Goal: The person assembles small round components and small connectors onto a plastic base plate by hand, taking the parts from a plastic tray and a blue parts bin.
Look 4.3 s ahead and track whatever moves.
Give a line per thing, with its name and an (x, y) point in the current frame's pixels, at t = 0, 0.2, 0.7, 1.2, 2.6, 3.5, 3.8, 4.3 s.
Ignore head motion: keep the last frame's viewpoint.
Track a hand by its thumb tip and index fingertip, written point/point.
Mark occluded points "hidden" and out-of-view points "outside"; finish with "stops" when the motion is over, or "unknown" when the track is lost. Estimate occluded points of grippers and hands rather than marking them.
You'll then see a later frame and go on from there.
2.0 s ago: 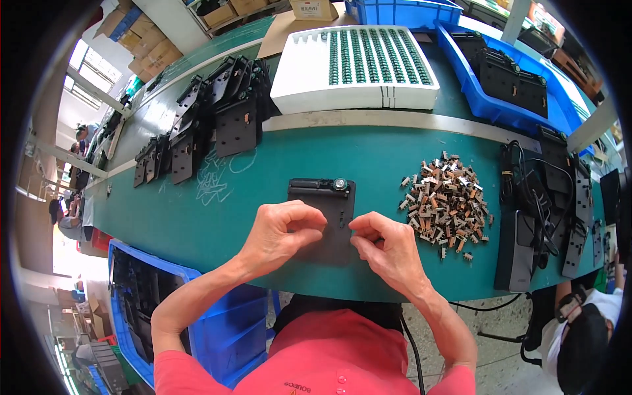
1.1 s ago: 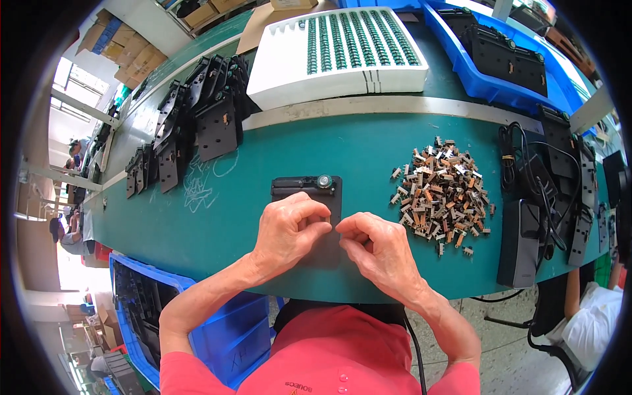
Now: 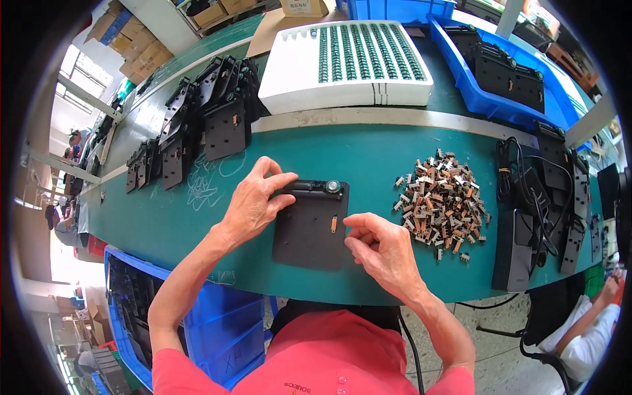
black plastic base plate: (311, 225) (308, 225) (288, 180) (511, 134) (575, 156) (583, 150) (575, 140) hidden
small brown metal connector: (334, 224) (334, 224) (320, 170) hidden (575, 149) hidden hidden hidden
left hand: (288, 201)/(293, 174) (286, 200)/(290, 181) (249, 155)/(251, 138) (473, 74)/(472, 60) (554, 123)/(547, 112) (552, 120)/(548, 114) (491, 95)/(495, 82) (113, 287)/(104, 274)
right hand: (352, 241)/(348, 224) (351, 241)/(347, 224) (342, 242)/(342, 233) (350, 270)/(352, 265) (338, 270)/(345, 263) (348, 273)/(354, 267) (364, 273)/(366, 264) (392, 260)/(389, 254)

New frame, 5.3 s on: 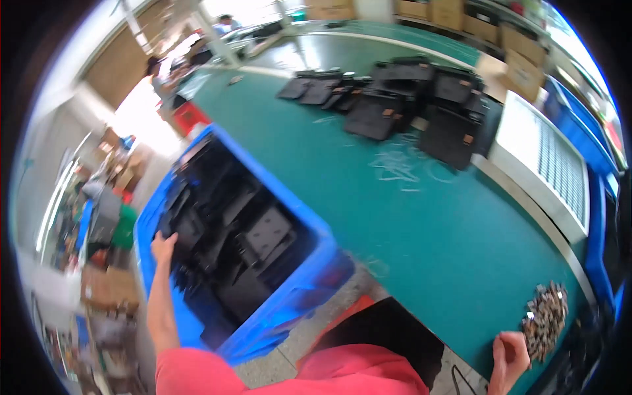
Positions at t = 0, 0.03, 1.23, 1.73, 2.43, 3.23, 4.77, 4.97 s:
black plastic base plate: (180, 225) (179, 220) (469, 259) (458, 264) (456, 271) (463, 268) stops
left hand: (174, 234)/(159, 230) (174, 234)/(160, 230) (481, 236)/(475, 246) (461, 249)/(466, 233) (449, 297)/(430, 319) (522, 125)/(526, 124) (511, 102)/(511, 100) (515, 101)/(513, 99)
right hand: (498, 342)/(502, 334) (497, 342)/(502, 335) (491, 302)/(500, 280) (495, 300)/(503, 278) (485, 302)/(503, 278) (481, 312)/(495, 291) (480, 312)/(488, 296) (480, 312)/(488, 296)

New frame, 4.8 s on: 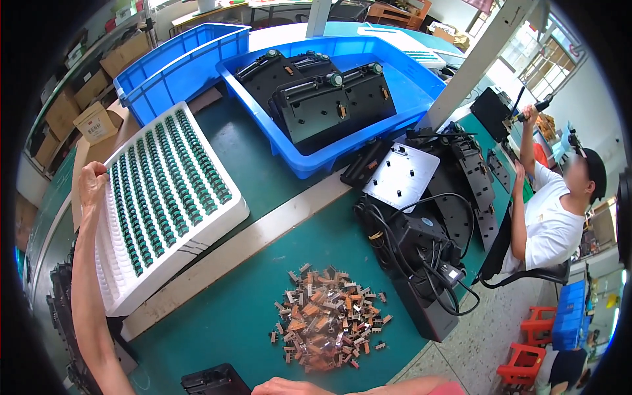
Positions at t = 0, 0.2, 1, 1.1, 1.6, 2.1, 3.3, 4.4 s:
small round green component: (107, 175) (106, 172) (246, 394) outside outside outside (225, 387) (220, 362)
left hand: (99, 174)/(99, 171) (98, 170)/(98, 169) outside outside outside outside/(252, 394) outside/(219, 384) (222, 372)/(215, 356)
right hand: outside outside outside/(247, 381) outside/(253, 394) outside outside/(258, 394) outside/(262, 392) outside

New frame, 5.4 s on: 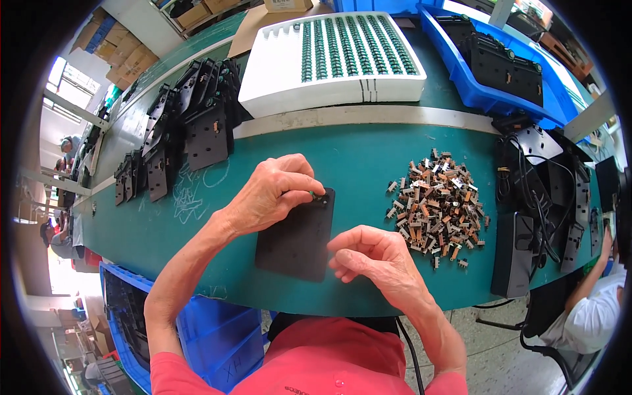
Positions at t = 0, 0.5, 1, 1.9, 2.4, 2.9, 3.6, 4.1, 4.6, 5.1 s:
small round green component: (319, 195) (315, 194) (317, 192) (319, 194) (319, 194) (303, 194) hidden hidden hidden hidden
small brown metal connector: hidden hidden hidden hidden hidden hidden (388, 181) (366, 178) (335, 227) (325, 245)
left hand: (305, 200)/(319, 193) (308, 198)/(315, 190) (307, 197)/(320, 186) (308, 200)/(321, 187) (310, 203)/(323, 182) (293, 209)/(302, 183) (378, 190)/(388, 175) (361, 184)/(368, 174) (328, 234)/(338, 223) (324, 250)/(332, 235)
right hand: (340, 251)/(331, 249) (339, 253)/(330, 249) (339, 252)/(330, 249) (341, 253)/(330, 249) (336, 259)/(329, 251) (329, 272)/(320, 264) (323, 283)/(316, 280) (322, 283)/(315, 278) (327, 253)/(316, 252) (333, 250)/(326, 256)

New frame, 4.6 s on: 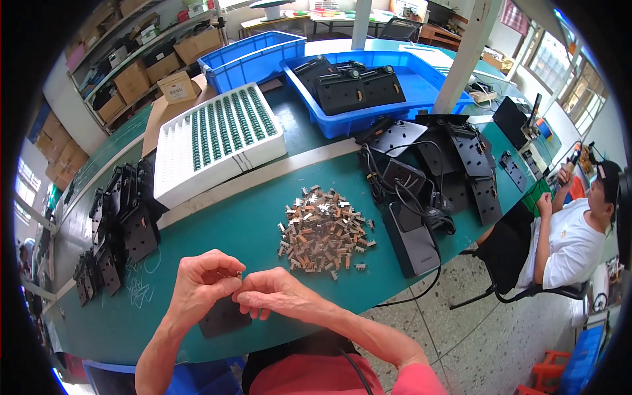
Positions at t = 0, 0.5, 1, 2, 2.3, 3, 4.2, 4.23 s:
small brown metal connector: (239, 276) (237, 291) (234, 293) (239, 299) (242, 299) (237, 288) (229, 289) (229, 289)
left hand: (237, 282)/(240, 272) (238, 294)/(240, 282) (233, 304)/(236, 287) (234, 309)/(240, 297) (241, 306)/(244, 296) (246, 296)/(246, 280) (231, 301)/(230, 281) (231, 300)/(230, 281)
right hand: (240, 296)/(236, 300) (244, 293)/(244, 300) (250, 291)/(246, 293) (249, 296)/(246, 291) (249, 298)/(248, 293) (250, 289)/(247, 286) (254, 293)/(247, 289) (254, 293)/(247, 289)

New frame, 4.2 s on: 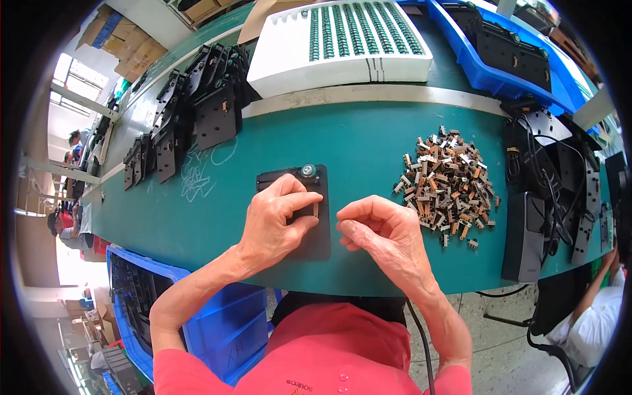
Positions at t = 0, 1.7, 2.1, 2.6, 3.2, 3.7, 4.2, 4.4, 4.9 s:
black plastic base plate: (543, 124) (543, 124) (543, 124) (539, 123) (546, 118) (576, 102) (534, 134) (433, 184) (404, 209)
small brown metal connector: hidden hidden hidden hidden (528, 110) (556, 86) (491, 91) (405, 150) (384, 179)
left hand: (309, 222)/(318, 199) (394, 156)/(412, 138) (392, 170)/(411, 155) (386, 187)/(404, 174) (380, 195)/(398, 187) (375, 207)/(391, 198) (369, 218)/(394, 185) (358, 235)/(381, 179) (354, 227)/(374, 195)
right hand: (347, 225)/(340, 217) (582, 199)/(579, 180) (567, 133)/(566, 135) (557, 132)/(560, 129) (569, 131)/(571, 124) (600, 130)/(601, 122) (580, 194)/(574, 158) (513, 232)/(513, 185) (456, 254)/(468, 225)

